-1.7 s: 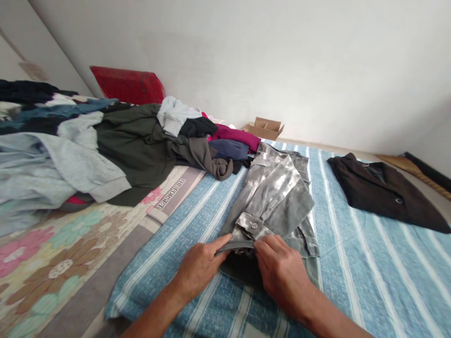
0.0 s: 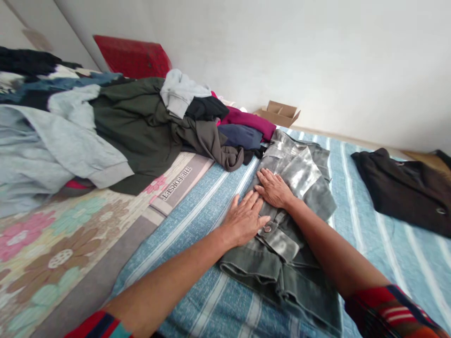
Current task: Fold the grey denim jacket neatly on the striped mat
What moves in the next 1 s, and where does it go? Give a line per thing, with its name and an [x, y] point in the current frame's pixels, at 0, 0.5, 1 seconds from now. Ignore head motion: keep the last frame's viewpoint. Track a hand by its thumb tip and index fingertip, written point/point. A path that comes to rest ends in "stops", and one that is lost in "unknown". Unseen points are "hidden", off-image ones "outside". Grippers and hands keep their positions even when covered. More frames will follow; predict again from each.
left hand: [270, 219]/[263, 201] [283, 269]/[280, 224] [280, 275]/[278, 230]
right hand: [257, 188]/[258, 174] [258, 197]/[258, 182] [263, 217]/[262, 203]

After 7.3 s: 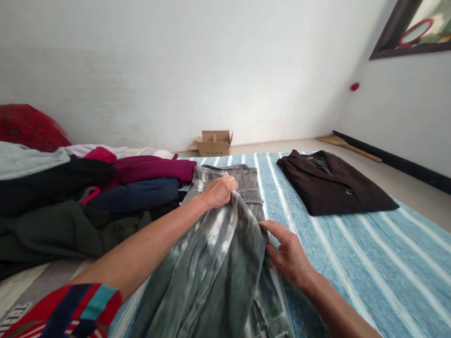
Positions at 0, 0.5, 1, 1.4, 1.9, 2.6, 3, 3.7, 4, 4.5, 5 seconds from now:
grey denim jacket: [222, 249] [222, 250] [222, 254] [221, 259] [227, 261] [228, 279] [217, 282] [220, 277] [220, 280] [219, 270] [216, 262]
left hand: [228, 190]/[232, 195] [228, 189]/[232, 193] [233, 194]/[239, 196] [215, 197]/[216, 195] [219, 203]/[219, 198] [207, 245]/[205, 224] [198, 277]/[202, 254] [180, 313]/[189, 280] [181, 311]/[187, 280] outside/[217, 297] outside/[222, 294]
right hand: [270, 245]/[255, 227] [264, 238]/[254, 229] [271, 245]/[261, 245] [275, 246]/[270, 253] [260, 249]/[249, 237] [245, 279]/[245, 240] [226, 292]/[231, 242] [224, 260]/[232, 227] [227, 258]/[233, 227] [213, 232]/[224, 208] [211, 220]/[223, 202]

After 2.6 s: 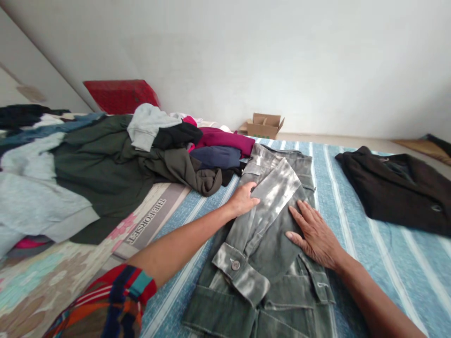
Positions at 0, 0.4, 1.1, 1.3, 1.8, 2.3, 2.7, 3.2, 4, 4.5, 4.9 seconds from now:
grey denim jacket: [271, 230] [267, 226] [269, 225] [267, 227] [268, 220] [265, 215] [263, 214] [265, 210] stops
left hand: [259, 201]/[258, 186] [255, 217]/[257, 205] [244, 231]/[248, 217] [243, 232]/[245, 217] [268, 271]/[266, 235] [264, 271]/[267, 236] [261, 270]/[266, 237] [267, 163]/[266, 157] [272, 161]/[261, 152] [259, 158]/[258, 152] [261, 158]/[258, 152]
right hand: [287, 234]/[290, 209] [275, 234]/[281, 204] [272, 216]/[279, 195] [274, 215]/[280, 196] [266, 193]/[275, 179] [265, 184]/[274, 174] stops

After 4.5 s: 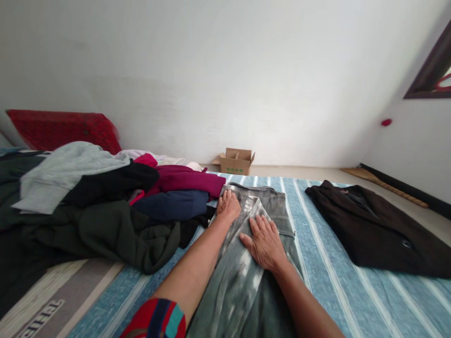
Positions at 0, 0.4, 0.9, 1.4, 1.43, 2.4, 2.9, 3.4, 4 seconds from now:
left hand: [236, 201]/[234, 194] [238, 201]/[234, 193] [232, 196]/[227, 191] [230, 191]/[226, 189] [230, 191]/[226, 189] [229, 182]/[227, 179] [245, 201]/[236, 192] [248, 200]/[237, 192] [262, 198]/[263, 199]

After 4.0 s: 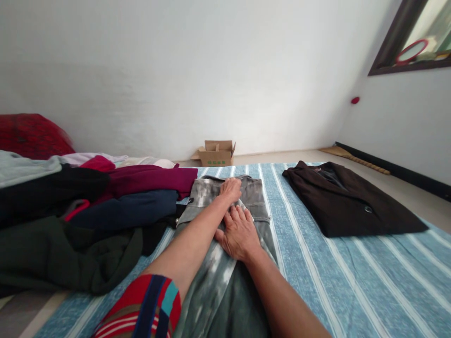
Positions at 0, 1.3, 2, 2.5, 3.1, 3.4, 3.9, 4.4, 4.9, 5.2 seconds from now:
grey denim jacket: [225, 263] [229, 272] [223, 308] outside outside outside outside outside outside outside
left hand: [237, 190]/[239, 190] [259, 193]/[255, 188] [220, 302]/[231, 263] outside/[230, 288] outside/[226, 314] outside/[225, 314] outside/[225, 314] outside/[225, 312] outside/[223, 315] outside/[223, 318]
right hand: [213, 229]/[223, 210] [220, 228]/[222, 210] [220, 233]/[227, 216] outside/[232, 327] unknown

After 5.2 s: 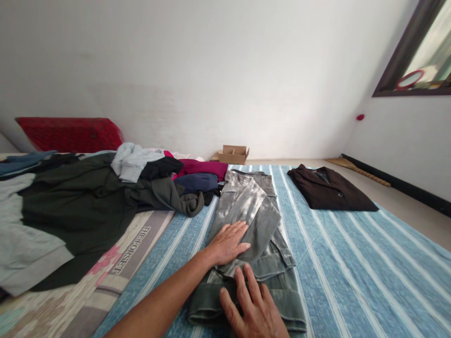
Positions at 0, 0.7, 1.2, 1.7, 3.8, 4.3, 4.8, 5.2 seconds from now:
grey denim jacket: [250, 238] [249, 238] [248, 239] [249, 238] [254, 207] [252, 208] [252, 206] [252, 204]
right hand: [228, 313]/[221, 292] [235, 299]/[227, 280] [232, 302]/[228, 281] [231, 289]/[230, 274] [246, 179]/[242, 180] [246, 182]/[241, 182] unknown

